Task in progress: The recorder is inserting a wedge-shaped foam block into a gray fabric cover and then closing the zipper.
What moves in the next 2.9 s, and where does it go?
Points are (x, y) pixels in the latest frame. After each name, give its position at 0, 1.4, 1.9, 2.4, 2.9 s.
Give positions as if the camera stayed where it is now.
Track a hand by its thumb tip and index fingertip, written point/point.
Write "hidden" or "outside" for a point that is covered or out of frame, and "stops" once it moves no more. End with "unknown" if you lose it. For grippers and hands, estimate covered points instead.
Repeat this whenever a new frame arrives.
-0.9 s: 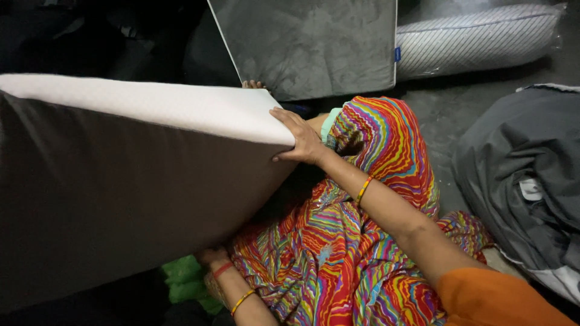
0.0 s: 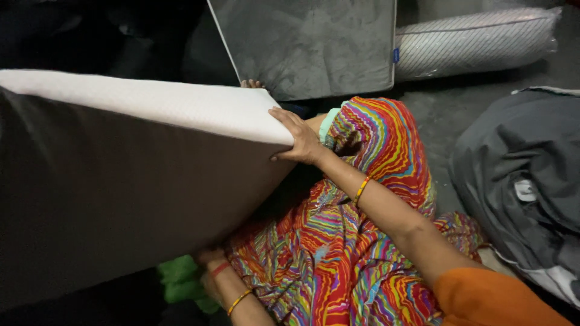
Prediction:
gray and white wedge pillow: (136, 177) (178, 122) (202, 114) (207, 116) (200, 111)
left hand: (190, 238)/(195, 224) (212, 229)/(218, 219) (218, 227)/(219, 217) (204, 216)/(198, 208) (215, 219)/(202, 211)
right hand: (273, 161)/(270, 112) (238, 119)/(245, 75) (295, 113)/(288, 90) (244, 67)/(240, 27) (246, 75)/(237, 53)

